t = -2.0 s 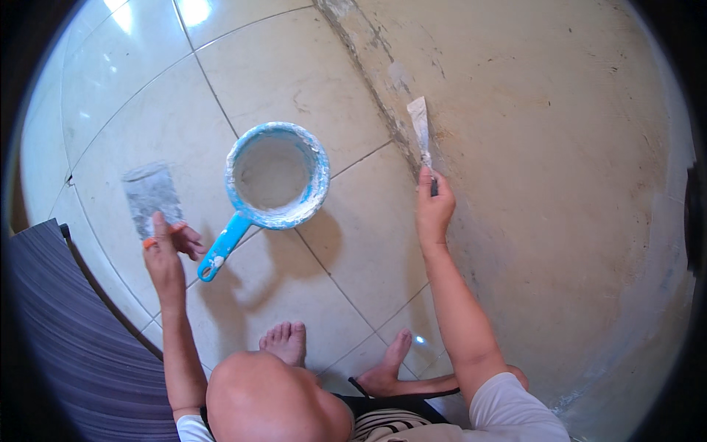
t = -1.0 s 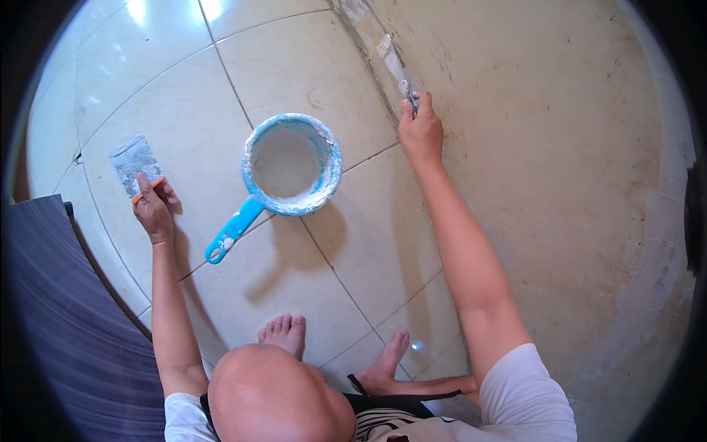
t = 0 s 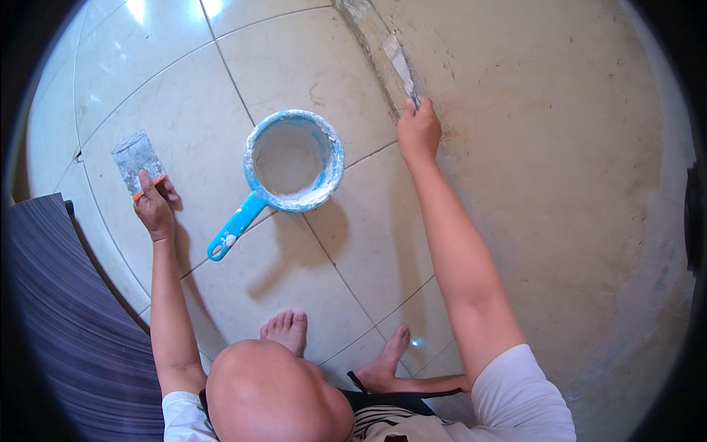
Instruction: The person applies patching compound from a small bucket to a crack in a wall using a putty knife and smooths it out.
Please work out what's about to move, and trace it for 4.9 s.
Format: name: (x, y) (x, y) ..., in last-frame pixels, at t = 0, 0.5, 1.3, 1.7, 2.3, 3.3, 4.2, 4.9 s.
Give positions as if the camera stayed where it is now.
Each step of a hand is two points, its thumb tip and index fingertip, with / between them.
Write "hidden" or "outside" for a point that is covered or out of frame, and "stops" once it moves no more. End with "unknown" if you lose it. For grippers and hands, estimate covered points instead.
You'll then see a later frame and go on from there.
blue plastic dipper bucket: (293, 162) (293, 162) (293, 162) (293, 162) (293, 162) (296, 70) (289, 46) (239, 38)
narrow black-handled putty knife: (405, 77) (397, 86) (419, 120) (409, 118) (381, 54) (498, 123) (326, 24) (248, 22)
wide orange-handled metal scraper: (139, 166) (138, 167) (139, 163) (139, 166) (142, 174) (173, 49) (190, 45) (152, 58)
left hand: (143, 172)/(166, 177) (142, 172)/(165, 178) (142, 169)/(166, 175) (143, 170)/(168, 178) (143, 182)/(172, 191) (174, 71)/(178, 113) (194, 56)/(198, 97) (156, 65)/(168, 97)
right hand: (409, 104)/(416, 109) (402, 113)/(410, 117) (422, 151)/(429, 152) (412, 148)/(420, 148) (390, 79)/(397, 82) (539, 169)/(531, 162) (335, 31)/(339, 49) (256, 25)/(266, 38)

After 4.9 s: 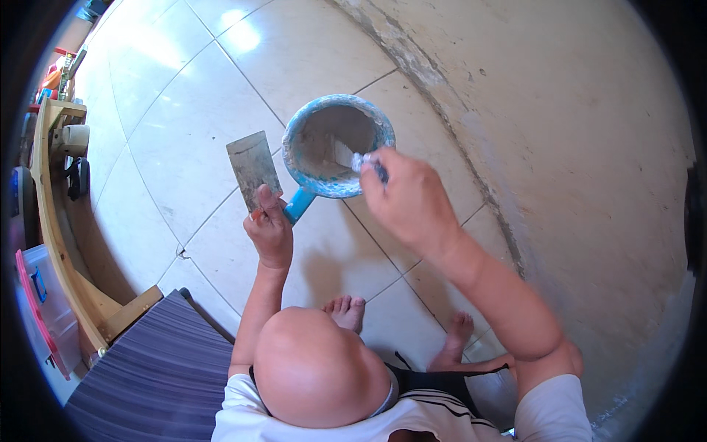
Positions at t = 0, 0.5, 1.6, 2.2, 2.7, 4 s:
blue plastic dipper bucket: (335, 147) (330, 140) (330, 141) (321, 140) stops
narrow black-handled putty knife: (356, 160) (333, 173) (366, 178) (431, 101) (461, 114) (427, 98)
wide orange-handled metal scraper: (255, 175) (258, 174) (259, 165) (251, 163) (247, 164) (206, 171)
left hand: (267, 186)/(283, 204) (268, 187)/(287, 205) (270, 177)/(282, 195) (254, 173)/(275, 200) (244, 173)/(267, 197) (206, 181)/(231, 185)
right hand: (368, 170)/(375, 172) (340, 193)/(348, 180) (410, 205)/(392, 200) (443, 119)/(443, 129) (472, 131)/(466, 138) (444, 114)/(442, 122)

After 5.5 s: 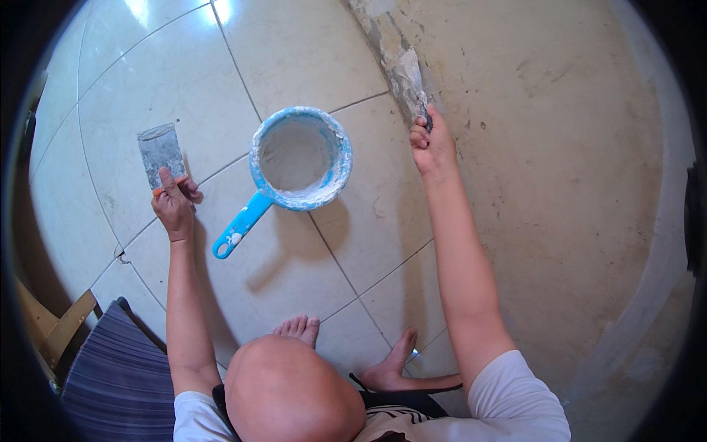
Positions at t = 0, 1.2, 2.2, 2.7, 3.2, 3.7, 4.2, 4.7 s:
narrow black-handled putty knife: (419, 91) (407, 58) (414, 107) (435, 133) (470, 188) (480, 162) (476, 172) (469, 172)
right hand: (431, 111)/(425, 119) (426, 86)/(416, 68) (431, 144)/(423, 117) (446, 179)/(444, 149) (469, 218)/(479, 197) (492, 189)/(485, 196) (489, 201)/(481, 209) (482, 200)/(475, 206)

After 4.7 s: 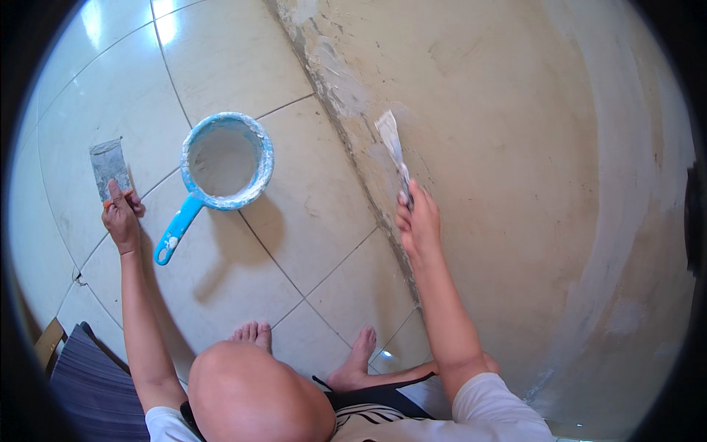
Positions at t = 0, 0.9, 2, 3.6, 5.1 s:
narrow black-handled putty knife: (399, 159) (385, 178) (390, 187) (240, 171) (382, 163)
wide orange-handled metal scraper: (110, 171) (113, 169) (111, 171) (154, 188) (107, 198)
left hand: (111, 182)/(134, 193) (113, 181)/(135, 191) (112, 182)/(133, 191) (157, 199)/(171, 234) (107, 212)/(131, 217)
right hand: (415, 185)/(409, 192) (396, 193)/(396, 202) (399, 205)/(397, 212) (261, 183)/(258, 169) (391, 189)/(383, 193)

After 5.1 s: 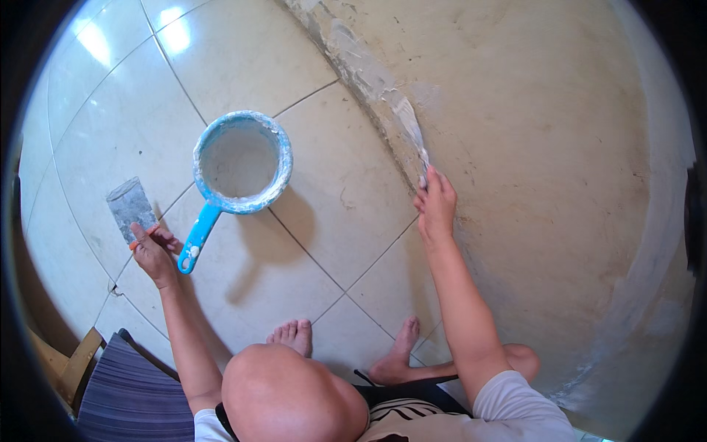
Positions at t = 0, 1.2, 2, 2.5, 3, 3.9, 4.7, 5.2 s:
narrow black-handled putty knife: (418, 141) (442, 172) (412, 100) (405, 110) (405, 106) (385, 41) (341, 30) (365, 97)
right hand: (430, 169)/(422, 174) (450, 196)/(442, 201) (433, 132)/(425, 139) (422, 140)/(416, 149) (414, 122)/(409, 134) (397, 59)/(398, 72) (349, 41)/(354, 51) (368, 112)/(375, 115)

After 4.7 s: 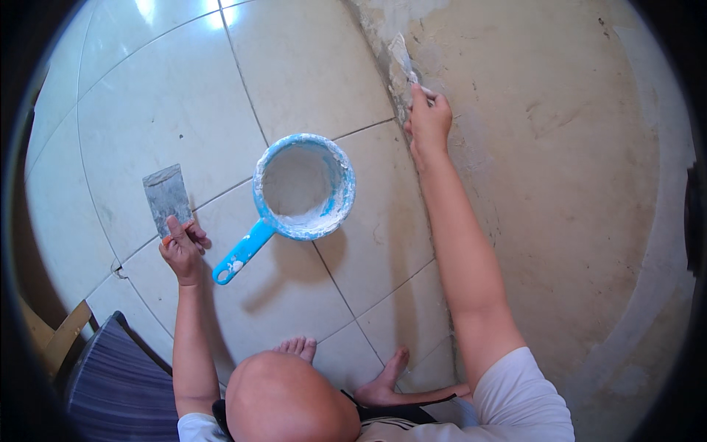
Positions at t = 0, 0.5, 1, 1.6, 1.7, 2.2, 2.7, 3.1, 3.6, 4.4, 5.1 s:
blue plastic dipper bucket: (303, 188) (303, 188) (298, 186) (286, 186) (279, 181) (293, 196) (297, 196) (293, 193) (284, 186) (282, 194) (282, 194)
narrow black-handled putty knife: (411, 74) (431, 157) (317, 190) (297, 187) (308, 193) (325, 204) (302, 227) (309, 220) (407, 176) (398, 78) (399, 81)
wide orange-handled metal scraper: (169, 202) (167, 205) (179, 207) (192, 211) (189, 214) (194, 227) (209, 234) (202, 229) (189, 213) (157, 177) (156, 177)
left hand: (169, 217)/(194, 224) (167, 220)/(192, 226) (179, 227)/(213, 234) (201, 229)/(222, 246) (200, 228)/(221, 247) (211, 244)/(223, 250) (222, 251)/(232, 253) (215, 246)/(234, 257) (187, 230)/(217, 251) (160, 190)/(182, 198) (160, 190)/(183, 199)
right hand: (417, 88)/(417, 97) (432, 173)/(433, 175) (329, 196)/(337, 199) (312, 186)/(320, 194) (329, 190)/(335, 198) (339, 215)/(348, 213) (310, 242)/(318, 239) (334, 233)/(326, 236) (429, 201)/(412, 204) (401, 91)/(394, 100) (405, 94)/(397, 101)

